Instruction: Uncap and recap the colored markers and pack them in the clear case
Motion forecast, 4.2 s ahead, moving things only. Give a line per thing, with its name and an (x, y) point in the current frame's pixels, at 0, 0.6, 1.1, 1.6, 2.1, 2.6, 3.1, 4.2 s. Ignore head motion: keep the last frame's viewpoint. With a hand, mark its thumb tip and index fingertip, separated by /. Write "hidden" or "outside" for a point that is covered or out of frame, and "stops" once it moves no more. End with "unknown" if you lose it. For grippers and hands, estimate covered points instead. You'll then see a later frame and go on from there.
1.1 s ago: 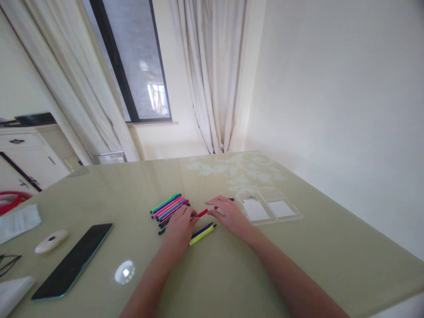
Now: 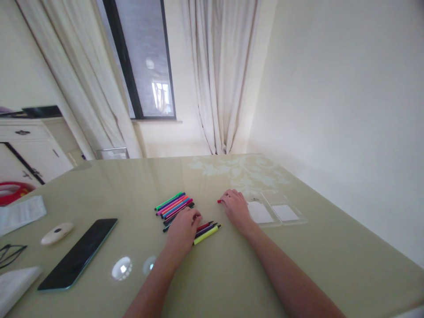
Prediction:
dark green marker: (167, 229) (203, 215) (209, 214) (196, 218) (198, 226) stops
black marker: (172, 219) (172, 219) (172, 219) (172, 219) (185, 211) (203, 213) (187, 209) (191, 223)
brown marker: hidden (178, 212) (178, 212) (178, 212) (178, 212) (178, 212) hidden (187, 210)
dark green marker cap: hidden (210, 212) (214, 211) (227, 204) stops
black marker cap: hidden hidden hidden hidden (191, 205) (209, 212) (238, 194) hidden
left hand: (198, 216)/(199, 220) (203, 215)/(204, 216) (206, 215)/(206, 216) (197, 217)/(198, 220) (182, 215)/(181, 212) (202, 214)/(203, 215) (187, 208)/(188, 209) (183, 211)/(184, 213)
right hand: (223, 200)/(221, 202) (211, 211)/(206, 211) (218, 208)/(214, 209) (227, 204)/(224, 205) (226, 202)/(223, 202) (211, 212)/(208, 211) (237, 194)/(234, 195) (214, 211)/(212, 207)

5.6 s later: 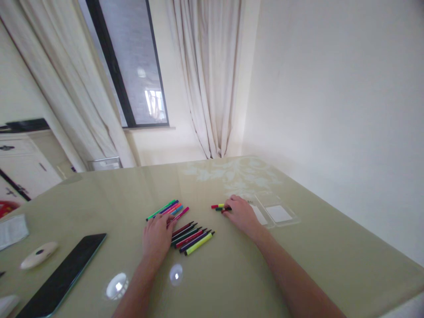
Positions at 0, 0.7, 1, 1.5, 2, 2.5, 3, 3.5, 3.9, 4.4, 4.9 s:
magenta marker: (178, 217) (199, 216) (178, 209) (184, 224) (181, 227) stops
light blue marker: (176, 211) (176, 211) (176, 211) (176, 211) (170, 215) (194, 217) (197, 218) (174, 214) (183, 223) stops
orange marker: (172, 210) (172, 210) (172, 210) (172, 210) (172, 210) (172, 210) (172, 210) (172, 210) (172, 210) (173, 213) (192, 214)
magenta marker cap: (186, 209) (210, 214) (232, 192) (219, 199) (219, 201) stops
light blue marker cap: hidden (180, 208) (180, 208) (180, 208) (181, 208) (202, 215) (205, 215) (229, 197) (225, 200) (227, 203) (227, 203)
orange marker cap: hidden hidden hidden hidden hidden (179, 205) (179, 205) (179, 205) (179, 205) (182, 204) (206, 209)
left hand: (173, 218)/(174, 219) (195, 219)/(199, 219) (176, 211)/(180, 210) (180, 219)/(182, 223) (166, 217)/(168, 216) (188, 217)/(192, 217) (192, 217)/(194, 219) (171, 210)/(171, 215) (178, 219)/(179, 221) (167, 216)/(167, 217) (187, 213)/(189, 213)
right hand: (224, 211)/(224, 209) (210, 214)/(205, 214) (230, 194)/(225, 195) (225, 205)/(217, 199) (224, 206)/(216, 203) (204, 217)/(200, 212) (206, 216)/(202, 216) (227, 197)/(222, 198) (227, 200)/(224, 202) (227, 198)/(222, 195) (207, 211)/(205, 209)

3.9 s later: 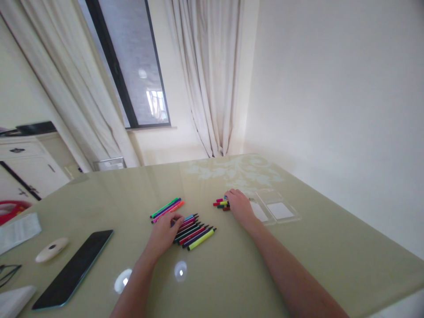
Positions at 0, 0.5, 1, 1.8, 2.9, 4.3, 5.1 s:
orange marker: (171, 210) (175, 209) (192, 210) (175, 215) hidden (180, 220) (180, 220)
pink marker: (167, 212) (167, 212) (167, 212) (167, 212) (197, 211) (170, 220) (170, 220)
dark blue marker: (166, 209) (166, 209) (166, 209) (166, 209) (166, 209) (169, 208) (202, 214)
orange marker cap: (182, 203) (184, 202) (208, 206) (233, 190) hidden (224, 198) (224, 198)
pink marker cap: hidden hidden (178, 203) (178, 203) (208, 205) (219, 211) (219, 210)
dark blue marker cap: hidden hidden hidden hidden hidden (177, 199) (213, 210)
left hand: (181, 216)/(182, 218) (170, 213)/(170, 214) (189, 211)/(191, 210) (179, 210)/(181, 210) (185, 210)/(189, 209) (163, 213)/(164, 213) (196, 215)/(199, 216)
right hand: (228, 198)/(226, 200) (228, 196)/(224, 193) (209, 209)/(206, 207) (234, 191)/(230, 191) (212, 208)/(208, 200) (220, 211)/(219, 212) (212, 211)/(209, 209)

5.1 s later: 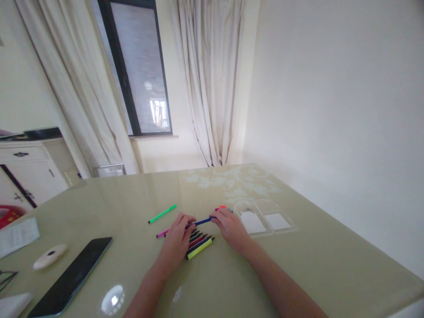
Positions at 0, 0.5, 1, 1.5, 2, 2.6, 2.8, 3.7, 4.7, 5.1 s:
yellow marker: (200, 248) (200, 248) (200, 248) (200, 248) (200, 248) (200, 248) (200, 248) (205, 248) (184, 226) (185, 220)
dark blue marker: (201, 223) (164, 216) (170, 225) (170, 225) (170, 225) (170, 225) (170, 225) (164, 228) hidden hidden
bright green marker: (162, 215) (162, 215) (162, 215) (155, 218) (201, 218) (165, 215) (162, 220) (160, 227) (152, 218) (153, 215)
dark blue marker cap: (211, 219) (235, 204) (231, 221) stops
bright green marker cap: (174, 208) (174, 208) (174, 208) (162, 208) (213, 217) (237, 199) (233, 203) (214, 207) stops
left hand: (194, 224)/(197, 225) (166, 218)/(168, 216) (161, 216)/(159, 216) (150, 222)/(150, 223) (193, 220)/(195, 219) (164, 215)/(164, 214) (160, 221)/(161, 219) (213, 241)/(195, 220) (192, 220)/(173, 208) (193, 217)/(174, 206)
right hand: (211, 220)/(207, 218) (235, 203)/(231, 205) (233, 220)/(230, 222) (232, 218)/(230, 218) (214, 218)/(210, 213) (237, 200)/(233, 198) (232, 205)/(227, 201) (229, 200)/(227, 200) (245, 209)/(247, 204) (249, 205)/(250, 210)

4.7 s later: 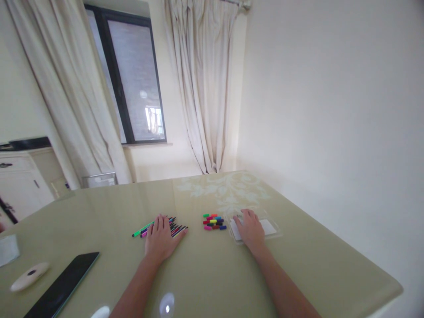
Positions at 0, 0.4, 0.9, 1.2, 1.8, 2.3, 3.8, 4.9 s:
left hand: (185, 230)/(166, 217) (185, 226)/(167, 215) (181, 222)/(173, 220) (177, 227)/(173, 226) (173, 228)/(171, 239) (172, 232)/(169, 241) (177, 233)/(182, 214) (174, 234)/(175, 231)
right hand: (237, 216)/(240, 212) (241, 212)/(242, 217) (242, 211)/(245, 218) (243, 211)/(246, 217) (241, 212)/(243, 220) (240, 213)/(242, 220) (214, 227)/(205, 220) (246, 212)/(249, 209)

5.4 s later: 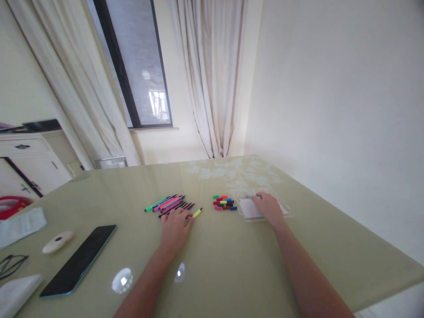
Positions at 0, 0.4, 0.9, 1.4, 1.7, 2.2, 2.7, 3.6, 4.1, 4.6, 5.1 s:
yellow marker: (193, 217) (195, 217) (203, 218) (204, 217) (204, 218) (204, 219) (203, 215) (202, 213) (206, 211) (208, 216) (210, 236)
yellow marker cap: (223, 202) (223, 202) hidden hidden hidden hidden hidden (217, 205) (217, 206) (218, 210) (220, 235)
left hand: (191, 218)/(192, 217) (190, 219)/(194, 217) (200, 219)/(200, 220) (201, 218)/(201, 219) (200, 219)/(201, 220) (200, 219)/(201, 219) (198, 216)/(200, 217) (197, 215)/(199, 215) (201, 214)/(205, 213) (208, 215)/(209, 218) (214, 239)/(214, 236)
right hand: (254, 196)/(256, 195) (255, 197)/(255, 196) (224, 202)/(223, 203) (225, 200)/(224, 201) (225, 200)/(223, 201) (226, 201)/(222, 203) (225, 202)/(222, 204) (221, 200)/(217, 202) (212, 207)/(212, 206) (212, 210)/(212, 211) (220, 206)/(218, 206)

